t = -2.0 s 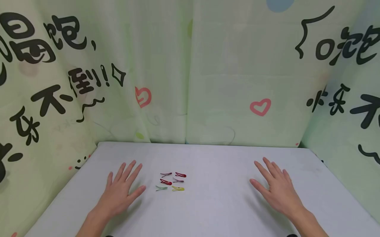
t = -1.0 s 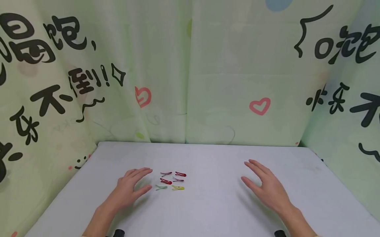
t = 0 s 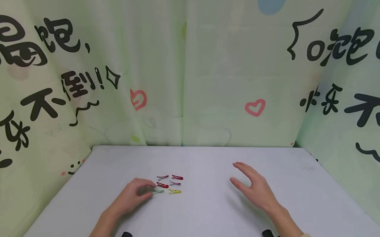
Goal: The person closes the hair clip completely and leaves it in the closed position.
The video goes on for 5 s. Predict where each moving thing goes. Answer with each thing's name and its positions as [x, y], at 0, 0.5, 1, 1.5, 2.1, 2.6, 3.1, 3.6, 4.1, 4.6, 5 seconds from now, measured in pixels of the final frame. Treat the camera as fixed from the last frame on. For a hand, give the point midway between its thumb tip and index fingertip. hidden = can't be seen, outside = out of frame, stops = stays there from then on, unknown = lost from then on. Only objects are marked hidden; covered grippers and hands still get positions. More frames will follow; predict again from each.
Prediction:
green snap hair clip: [159, 192] [158, 191] [158, 189] [158, 192] [165, 185] [179, 182] [191, 182] [192, 185] [195, 183] stops
left hand: [161, 189] [161, 190] [160, 188] [159, 189] [166, 184] [180, 180] [191, 180] [193, 181] [196, 183] [196, 182] [196, 180]
right hand: [236, 170] [228, 171] [224, 171] [220, 172] [214, 172] [205, 175] [200, 180] [202, 182] [205, 180] stops

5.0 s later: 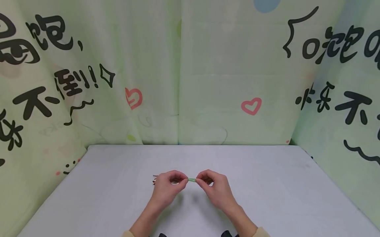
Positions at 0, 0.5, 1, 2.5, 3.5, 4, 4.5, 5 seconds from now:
green snap hair clip: [192, 180] [192, 178] [193, 179] [206, 177] [213, 173] stops
left hand: [193, 178] [192, 177] [193, 177] [165, 171] [160, 173] stops
right hand: [201, 178] [201, 178] [201, 180] [214, 177] [220, 172] [222, 172] stops

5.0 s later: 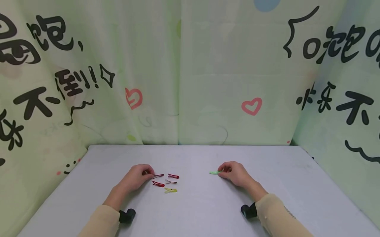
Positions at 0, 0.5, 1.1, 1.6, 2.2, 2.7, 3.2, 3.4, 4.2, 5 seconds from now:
red snap hair clip: [158, 176] [156, 173] [154, 170] [157, 169] [166, 165] [173, 168] [178, 171] [180, 172] [187, 178] [190, 179]
left hand: [160, 175] [158, 173] [156, 170] [159, 168] [167, 165] [174, 167] [178, 171] [180, 171] [187, 175] [191, 180]
right hand: [223, 172] [223, 170] [222, 165] [222, 162] [220, 162] [213, 166] [208, 167] [206, 168] [196, 177] [199, 177]

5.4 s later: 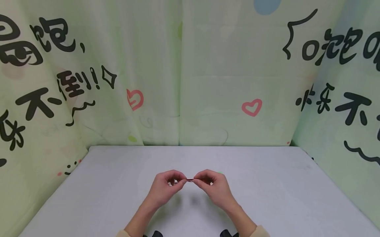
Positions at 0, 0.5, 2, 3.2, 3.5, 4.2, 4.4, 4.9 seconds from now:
red snap hair clip: [190, 180] [191, 180] [200, 184] [210, 180] [212, 179] [216, 177] stops
left hand: [192, 179] [192, 179] [185, 177] [172, 175] [168, 175] [161, 177] [161, 178] [160, 181]
right hand: [199, 179] [199, 179] [206, 184] [217, 179] [219, 178] [224, 176] stops

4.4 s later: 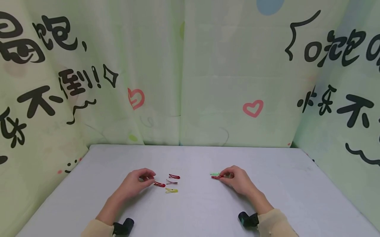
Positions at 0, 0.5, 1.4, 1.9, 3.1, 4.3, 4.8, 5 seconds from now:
red snap hair clip: [160, 184] [160, 184] [160, 184] [160, 180] [163, 175] [178, 174] [185, 174] [187, 175]
left hand: [161, 177] [160, 180] [161, 180] [160, 176] [163, 173] [178, 172] [184, 174] [186, 173]
right hand: [224, 177] [224, 177] [225, 174] [225, 171] [225, 166] [215, 167] [209, 168] [205, 169]

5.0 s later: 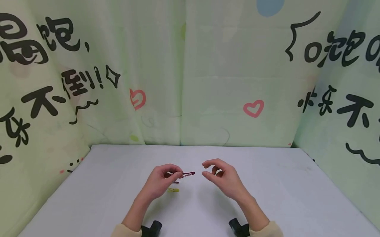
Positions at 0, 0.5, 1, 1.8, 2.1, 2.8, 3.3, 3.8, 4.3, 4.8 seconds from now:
right hand: [207, 168] [202, 171] [201, 174] [202, 175] [202, 175] [202, 174] [201, 175] [201, 177] stops

